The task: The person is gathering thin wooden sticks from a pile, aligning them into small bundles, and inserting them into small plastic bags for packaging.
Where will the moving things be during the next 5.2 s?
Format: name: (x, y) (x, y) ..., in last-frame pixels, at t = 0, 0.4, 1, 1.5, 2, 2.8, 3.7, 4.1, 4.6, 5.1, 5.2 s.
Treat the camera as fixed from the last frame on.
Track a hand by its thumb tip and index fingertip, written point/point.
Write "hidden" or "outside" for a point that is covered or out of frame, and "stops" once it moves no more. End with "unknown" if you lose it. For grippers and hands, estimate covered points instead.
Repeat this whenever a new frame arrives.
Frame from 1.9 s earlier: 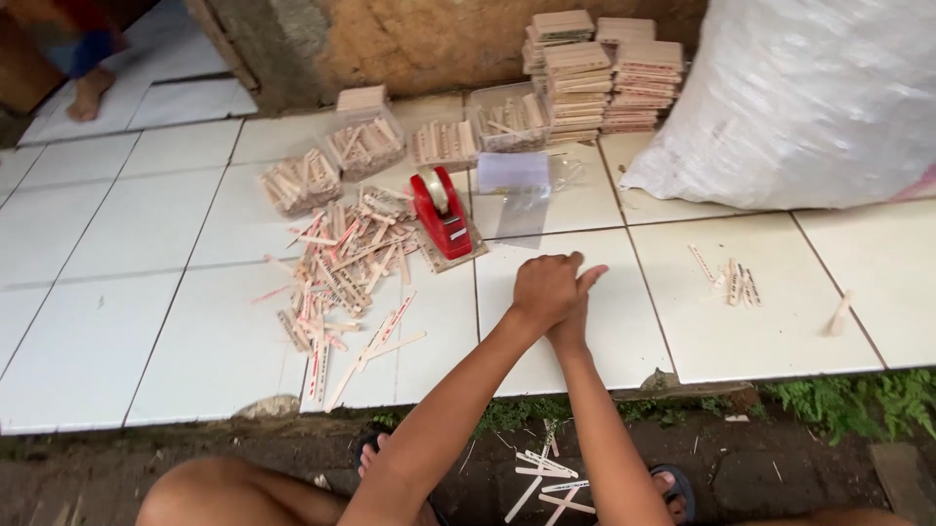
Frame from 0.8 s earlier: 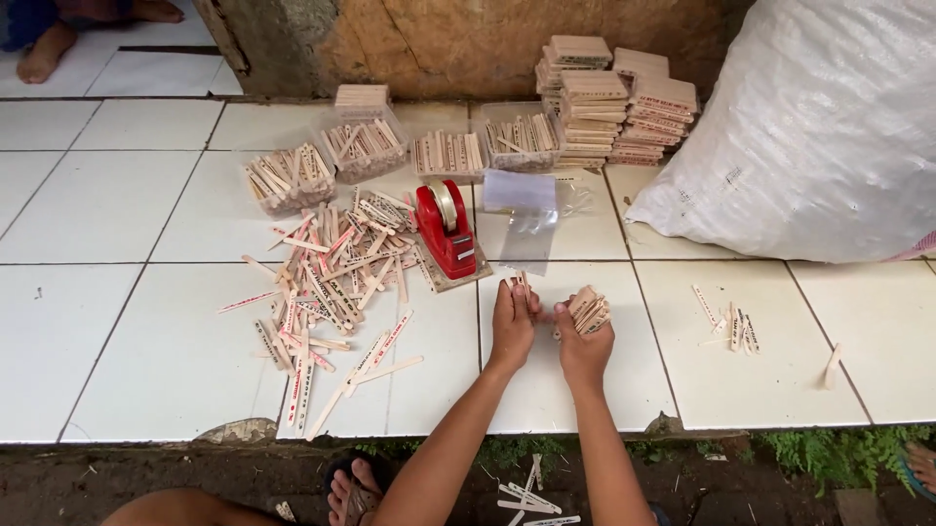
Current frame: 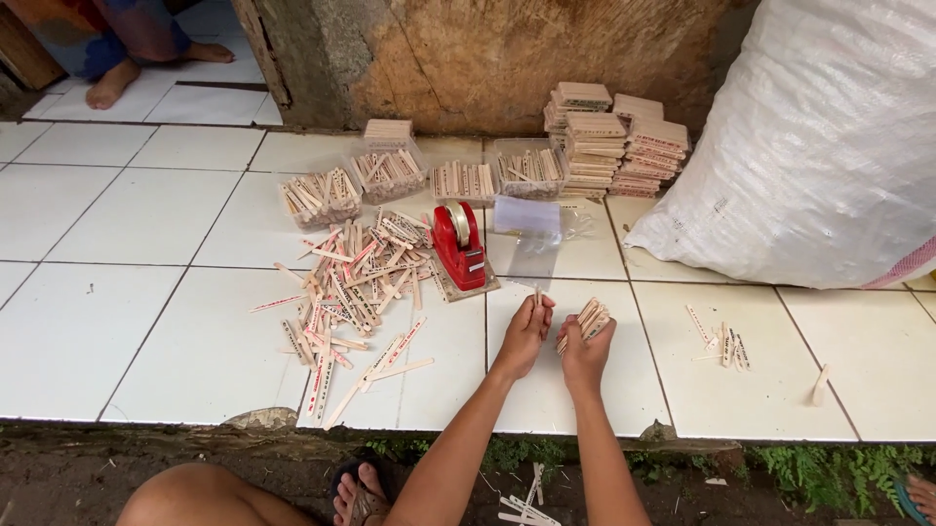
bunch of printed wooden sticks: (586, 321) (584, 319) (578, 317) (561, 329) (600, 323) (574, 326) (582, 319) (578, 324) (572, 326) stops
left hand: (538, 303)/(553, 305) (537, 303)/(547, 311) (551, 305)/(549, 313) (553, 306)/(556, 309) (536, 304)/(542, 310) (552, 311)/(557, 311) (551, 316)/(556, 313) (545, 310)/(552, 311) (553, 313)/(557, 313) stops
right hand: (570, 314)/(584, 315) (565, 315)/(571, 314) (557, 322)/(563, 318) (547, 325)/(556, 323) (583, 312)/(594, 311) (558, 327)/(563, 332) (563, 325)/(575, 325) (560, 322)/(566, 328) (556, 326)/(563, 338) stops

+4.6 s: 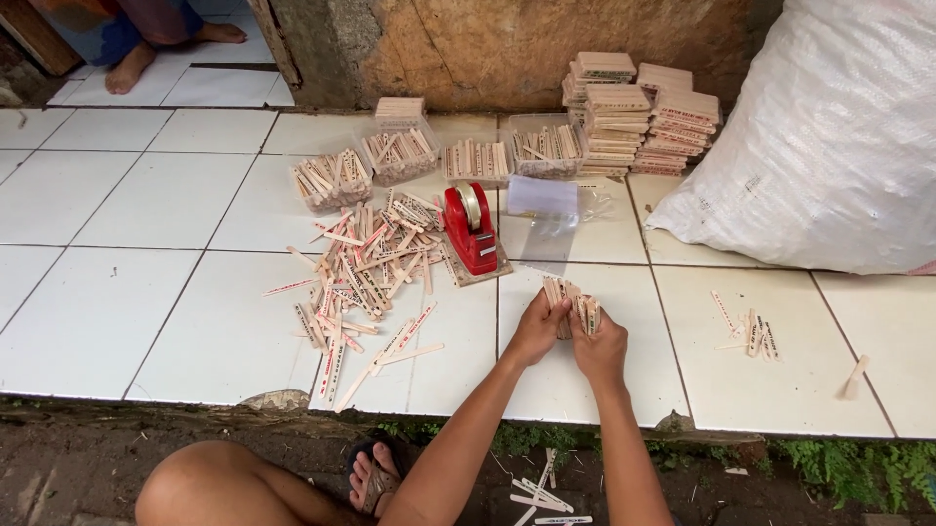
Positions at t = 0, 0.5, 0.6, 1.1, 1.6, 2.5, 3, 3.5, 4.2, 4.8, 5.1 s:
bunch of printed wooden sticks: (586, 314) (587, 315) (585, 318) (586, 320) (566, 326) (567, 330) (610, 313) (525, 267) (561, 321) (591, 303) (581, 300)
aligned bundle of wooden sticks: (557, 298) (556, 298) (553, 299) (554, 301) (551, 293) (544, 293) (551, 301) (545, 298) (537, 293) (540, 304) (543, 300)
left hand: (566, 300)/(571, 300) (568, 298)/(573, 295) (566, 299)/(572, 294) (564, 304)/(571, 296) (568, 298)/(571, 289) (556, 294)/(558, 291) (568, 306)/(574, 303) (569, 328)/(580, 320) (552, 297)/(556, 287) stops
right hand: (569, 314)/(576, 326) (572, 313)/(580, 329) (570, 315)/(576, 333) (569, 318)/(575, 340) (564, 322)/(566, 320) (559, 324)/(561, 324) (589, 304)/(594, 306) (523, 271)/(526, 261) (543, 337)/(557, 326) (570, 303)/(581, 302) (565, 307)/(572, 303)

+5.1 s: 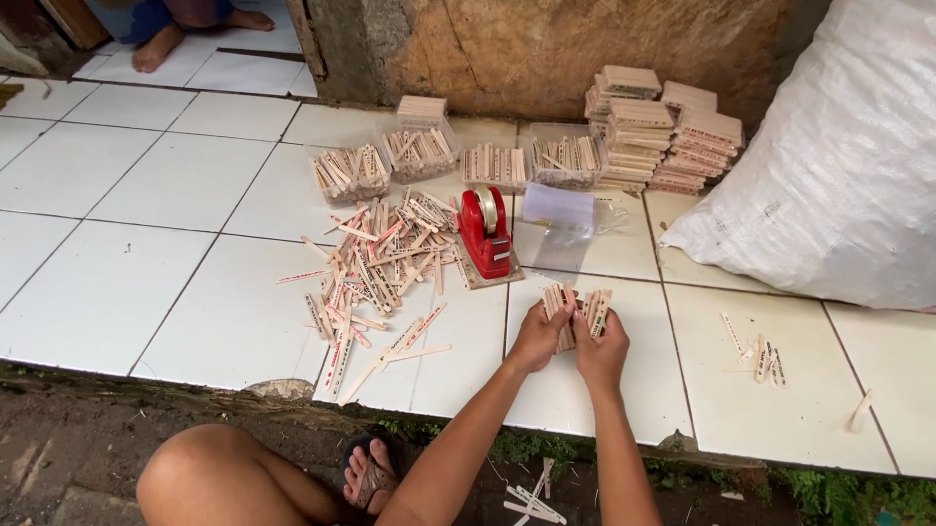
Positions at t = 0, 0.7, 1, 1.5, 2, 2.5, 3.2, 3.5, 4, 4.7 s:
bunch of printed wooden sticks: (597, 311) (614, 320) (606, 321) (576, 324) (609, 317) (592, 320) (638, 329) (648, 306) (567, 285) (643, 266)
aligned bundle of wooden sticks: (559, 308) (551, 309) (553, 308) (548, 300) (554, 310) (554, 308) (559, 308) (587, 333) (577, 341) (559, 313)
left hand: (573, 306)/(578, 301) (562, 299)/(568, 306) (567, 303)/(574, 302) (565, 303)/(568, 297) (573, 311)/(575, 303) (576, 312)/(576, 308) (581, 312)/(580, 299) (599, 334)/(609, 325) (582, 348)/(586, 355) (577, 308)/(582, 303)
right hand: (580, 316)/(587, 313) (589, 318)/(599, 319) (585, 315)/(596, 322) (569, 321)/(573, 325) (590, 318)/(601, 322) (577, 322)/(579, 323) (625, 313)/(627, 321) (625, 283)/(625, 297) (553, 289)/(566, 288) (640, 272)/(651, 267)

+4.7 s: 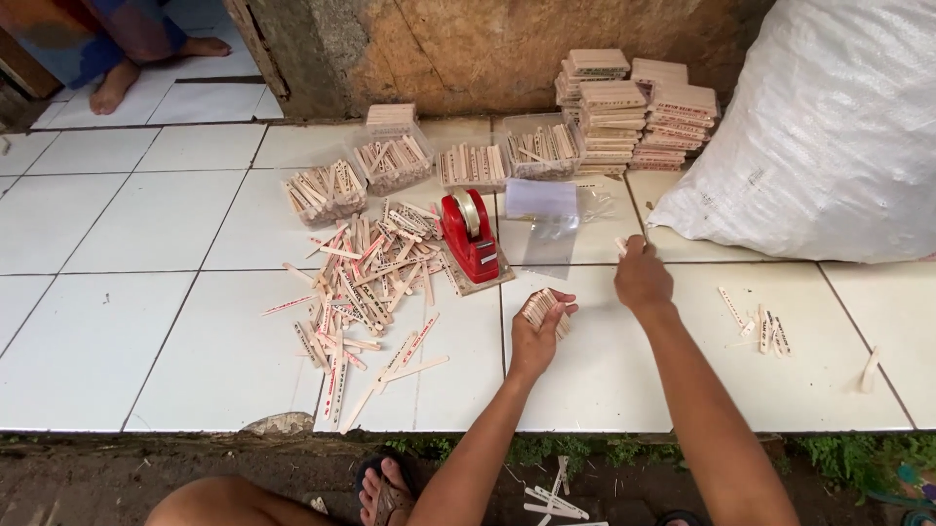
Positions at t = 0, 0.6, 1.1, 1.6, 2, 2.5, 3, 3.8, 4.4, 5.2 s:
aligned bundle of wooden sticks: (543, 310) (537, 306) (554, 326) (564, 347) (594, 331) (596, 321) (599, 319) (599, 317) (600, 324) (598, 341)
small clear plastic bag: (547, 250) (547, 250) (547, 250) (547, 250) (548, 248) (553, 230) (558, 228) (553, 252) stops
small clear plastic bag: hidden hidden hidden hidden hidden hidden hidden (547, 187) (538, 319) (538, 320)
left hand: (560, 302)/(565, 297) (555, 298)/(558, 285) (561, 322)/(546, 294) (556, 353)/(570, 323) (548, 293)/(560, 268) (546, 257)/(546, 259) (539, 217)/(550, 201) (549, 180)/(558, 176) (542, 336)/(546, 333) (539, 332)/(538, 335)
right hand: (623, 255)/(633, 249) (546, 343)/(553, 316) (558, 358)/(562, 341) (571, 362)/(574, 345) (592, 348)/(588, 335) (595, 338)/(594, 329) (598, 336)/(597, 326) (598, 336)/(596, 324) (599, 341)/(602, 334) (599, 359)/(603, 347)

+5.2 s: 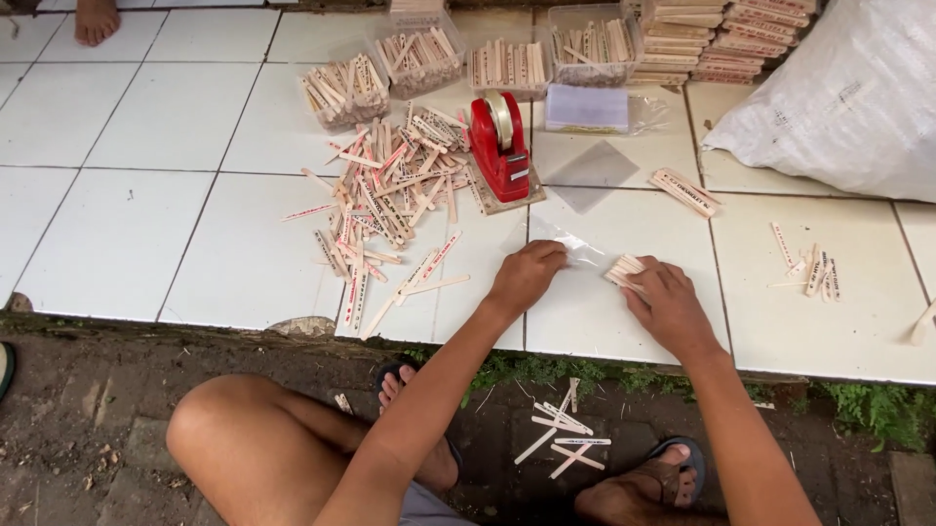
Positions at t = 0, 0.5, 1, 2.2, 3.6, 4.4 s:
aligned bundle of wooden sticks: (627, 273) (617, 276) (610, 267) (607, 266) (590, 266) (563, 263)
left hand: (564, 260)/(563, 263) (564, 260)/(565, 248) (561, 259)/(565, 254) (559, 258)/(565, 257) (569, 275)/(577, 242) (563, 282)/(563, 229)
right hand: (626, 292)/(632, 280) (621, 294)/(623, 282) (617, 285)/(620, 274) (614, 283)/(616, 272) (586, 286)/(589, 262) (582, 286)/(583, 261)

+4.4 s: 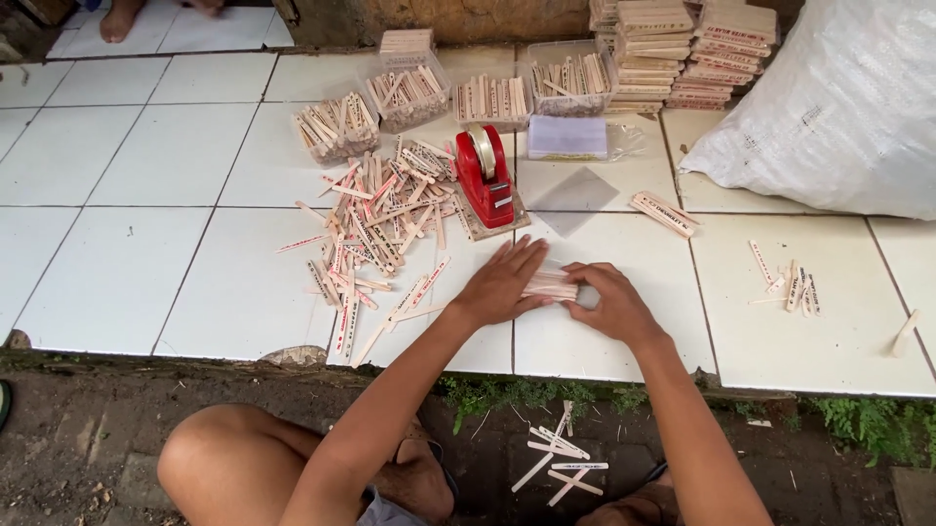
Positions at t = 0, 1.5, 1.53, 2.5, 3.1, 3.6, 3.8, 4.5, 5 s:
bunch of printed wooden sticks: (664, 213) (662, 208) (660, 208) (631, 305) (659, 283) (645, 294) (654, 299) (675, 302) (641, 296)
left hand: (550, 305)/(548, 253) (577, 314)/(573, 255) (581, 314)/(578, 255) (618, 331)/(615, 331) (628, 288)/(627, 269) (621, 270)/(645, 258) (620, 270)/(646, 256) (618, 263)/(636, 264) (633, 268)/(643, 272)
right hand: (569, 309)/(569, 284) (657, 231)/(668, 202) (659, 230)/(672, 197) (642, 321)/(631, 301) (636, 291)/(644, 278) (626, 290)/(626, 299) (627, 286)/(631, 305) (649, 288)/(655, 282) (627, 286)/(623, 293)

